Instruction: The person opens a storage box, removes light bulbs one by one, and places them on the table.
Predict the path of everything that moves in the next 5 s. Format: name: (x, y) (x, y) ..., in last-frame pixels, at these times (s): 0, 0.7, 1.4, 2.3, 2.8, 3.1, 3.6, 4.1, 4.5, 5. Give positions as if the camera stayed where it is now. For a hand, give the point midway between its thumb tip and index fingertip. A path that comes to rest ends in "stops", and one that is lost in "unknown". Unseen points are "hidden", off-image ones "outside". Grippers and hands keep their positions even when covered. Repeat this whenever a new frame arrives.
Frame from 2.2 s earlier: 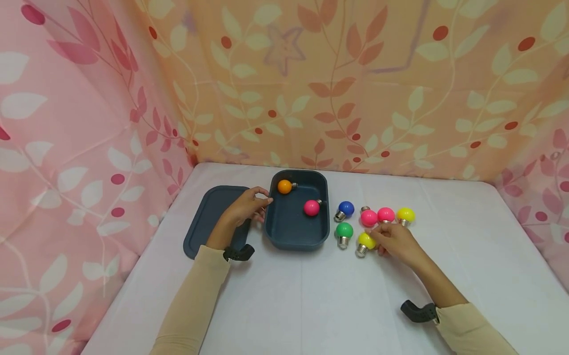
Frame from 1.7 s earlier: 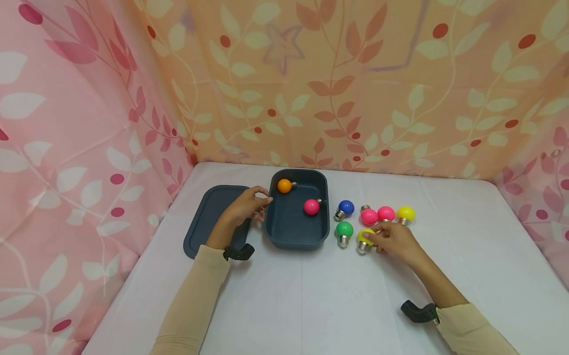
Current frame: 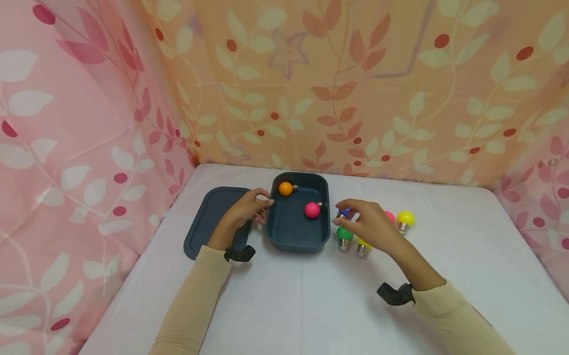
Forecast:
pink light bulb: (313, 210) (313, 210) (311, 210) (311, 212) (302, 213) (301, 212) (307, 211) (317, 214) (329, 216) (342, 219)
right hand: (335, 218) (310, 210) (304, 214) (310, 216) (300, 216) (299, 217) (304, 215) (315, 217) (327, 218) (342, 220)

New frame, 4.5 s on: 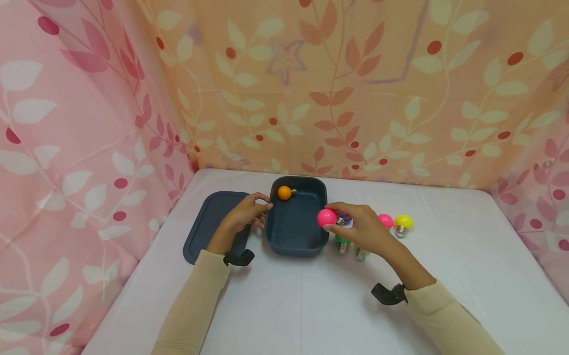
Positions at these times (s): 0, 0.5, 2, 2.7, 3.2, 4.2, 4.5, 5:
pink light bulb: (327, 219) (340, 221) (387, 243) (389, 250) stops
right hand: (325, 220) (340, 223) (390, 242) stops

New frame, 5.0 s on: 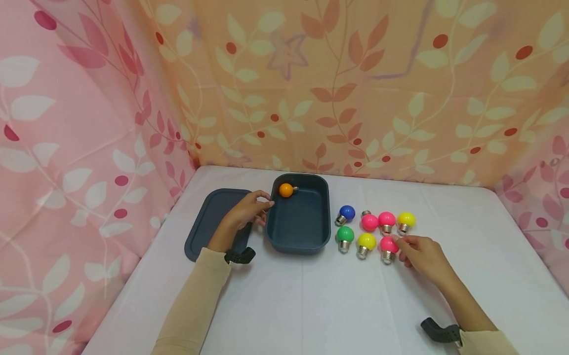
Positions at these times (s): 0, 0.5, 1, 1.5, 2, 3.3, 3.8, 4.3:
right hand: (395, 244) (402, 239) (388, 226) (359, 211) (331, 197) (287, 186) (285, 189) (284, 192)

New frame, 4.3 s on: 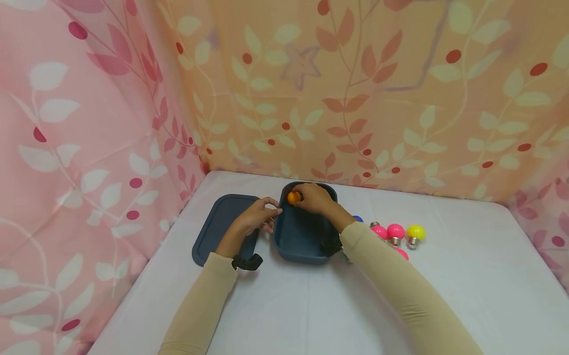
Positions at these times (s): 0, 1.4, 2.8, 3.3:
orange light bulb: (294, 198) (291, 206) (314, 196) (332, 201)
right hand: (293, 199) (290, 209) (314, 199) (331, 202)

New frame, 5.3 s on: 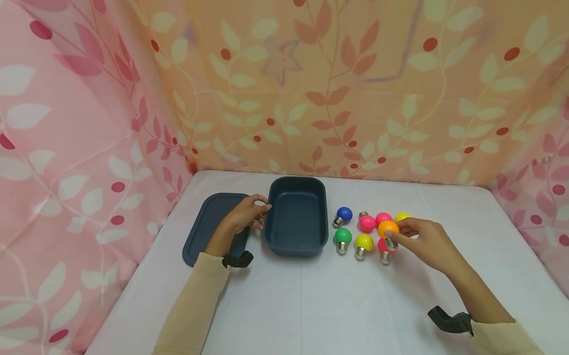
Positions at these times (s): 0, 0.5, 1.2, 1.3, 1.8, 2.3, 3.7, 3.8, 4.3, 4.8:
orange light bulb: (389, 232) (403, 238) (410, 247) (410, 246) (410, 249) (408, 250) (406, 252) (407, 252) (407, 253) (411, 254)
left hand: (268, 205) (268, 205) (268, 206) (268, 206) (268, 205) (268, 205) (268, 205) (268, 205) (267, 206) (256, 197)
right hand: (391, 233) (406, 239) (414, 248) (414, 249) (414, 250) (412, 251) (410, 253) (411, 252) (411, 249) (416, 247)

